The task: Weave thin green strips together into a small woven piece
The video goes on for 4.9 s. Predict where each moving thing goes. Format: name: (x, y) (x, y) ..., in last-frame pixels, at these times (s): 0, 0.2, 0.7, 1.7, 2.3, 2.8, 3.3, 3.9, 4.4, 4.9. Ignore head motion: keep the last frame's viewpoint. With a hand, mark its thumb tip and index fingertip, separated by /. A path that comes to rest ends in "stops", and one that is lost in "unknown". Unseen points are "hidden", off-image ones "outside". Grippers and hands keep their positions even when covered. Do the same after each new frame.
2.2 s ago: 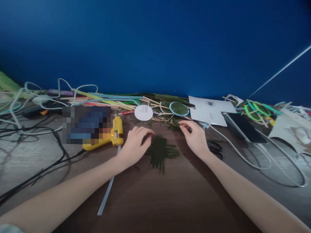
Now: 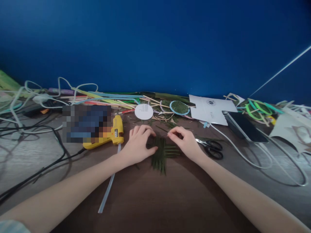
thin green strip: (164, 130) (164, 130) (164, 131) (164, 131) (164, 131) (164, 131) (164, 131) (164, 133) (163, 137) (162, 138)
right hand: (170, 134)/(169, 138) (169, 134)/(169, 138) (169, 134)/(169, 138) (169, 135)/(168, 138) (169, 135)/(168, 139) (169, 135)/(168, 138) (169, 135)/(168, 138) (169, 137)/(167, 140) (167, 140)/(162, 141) (165, 141)/(162, 142)

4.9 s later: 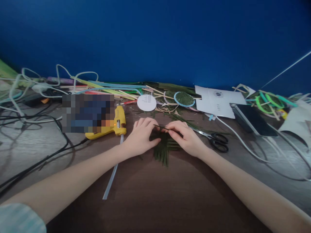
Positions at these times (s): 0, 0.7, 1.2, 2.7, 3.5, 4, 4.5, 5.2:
thin green strip: (166, 129) (167, 125) (166, 125) (167, 121) (167, 127) (165, 130) (165, 132) (165, 133)
right hand: (169, 132)/(165, 133) (170, 130)/(166, 130) (170, 130)/(166, 131) (173, 125)/(168, 126) (171, 128)/(172, 132) (167, 131)/(169, 134) (168, 134)/(174, 136) (169, 134)/(174, 136)

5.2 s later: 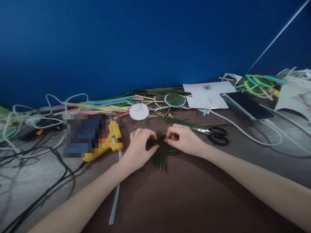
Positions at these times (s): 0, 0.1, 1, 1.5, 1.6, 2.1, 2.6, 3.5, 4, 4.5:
right hand: (166, 140)/(171, 142) (166, 140)/(170, 142) (160, 134)/(156, 133) (163, 139)/(161, 138) stops

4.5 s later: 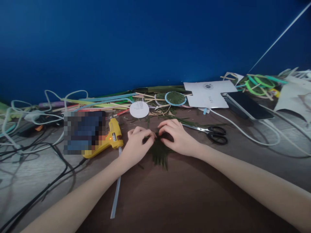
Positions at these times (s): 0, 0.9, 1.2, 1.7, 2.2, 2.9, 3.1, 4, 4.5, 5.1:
left hand: (152, 137)/(154, 142) (153, 138)/(158, 139) (151, 140)/(159, 138) (151, 139)/(156, 137) (151, 140)/(158, 139) (150, 141)/(155, 139) (153, 142)/(155, 140) (153, 142)/(155, 139) (154, 142)/(156, 139) (157, 145)/(157, 139)
right hand: (163, 139)/(161, 138) (164, 140)/(162, 142) (168, 133)/(164, 133) (167, 138)/(161, 137) (162, 138)/(161, 137) (163, 140)/(161, 140) (161, 140)/(160, 139) (161, 138)/(161, 140) (161, 136)/(161, 139) (166, 136)/(162, 136)

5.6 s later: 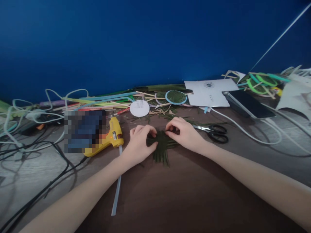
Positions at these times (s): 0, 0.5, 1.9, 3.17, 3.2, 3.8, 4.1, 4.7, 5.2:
right hand: (168, 132)/(168, 132) (167, 135)/(170, 135) (162, 134)/(156, 135) (164, 137)/(160, 134) (164, 137)/(160, 134) (162, 138)/(162, 139) (166, 137)/(163, 134) (164, 132)/(165, 132) (167, 134)/(163, 133)

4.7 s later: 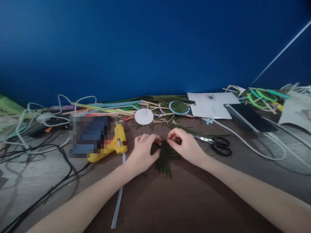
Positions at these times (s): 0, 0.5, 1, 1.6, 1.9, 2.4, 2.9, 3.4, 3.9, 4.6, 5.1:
left hand: (157, 150)/(161, 143) (156, 150)/(160, 145) (155, 150)/(160, 146) (156, 150)/(160, 145) (157, 151)/(162, 146) (159, 150)/(162, 147) (159, 146)/(162, 148) (159, 146)/(163, 147) (159, 147)/(162, 147) (159, 150)/(168, 147) (159, 152)/(165, 142)
right hand: (169, 141)/(170, 141) (171, 144)/(168, 143) (171, 144)/(167, 143) (170, 144)/(168, 143) (171, 144)/(169, 143) (167, 144)/(166, 145) (172, 141)/(163, 140) (171, 144)/(168, 141) (168, 143)/(169, 143) (175, 137)/(172, 143) (173, 143)/(166, 140)

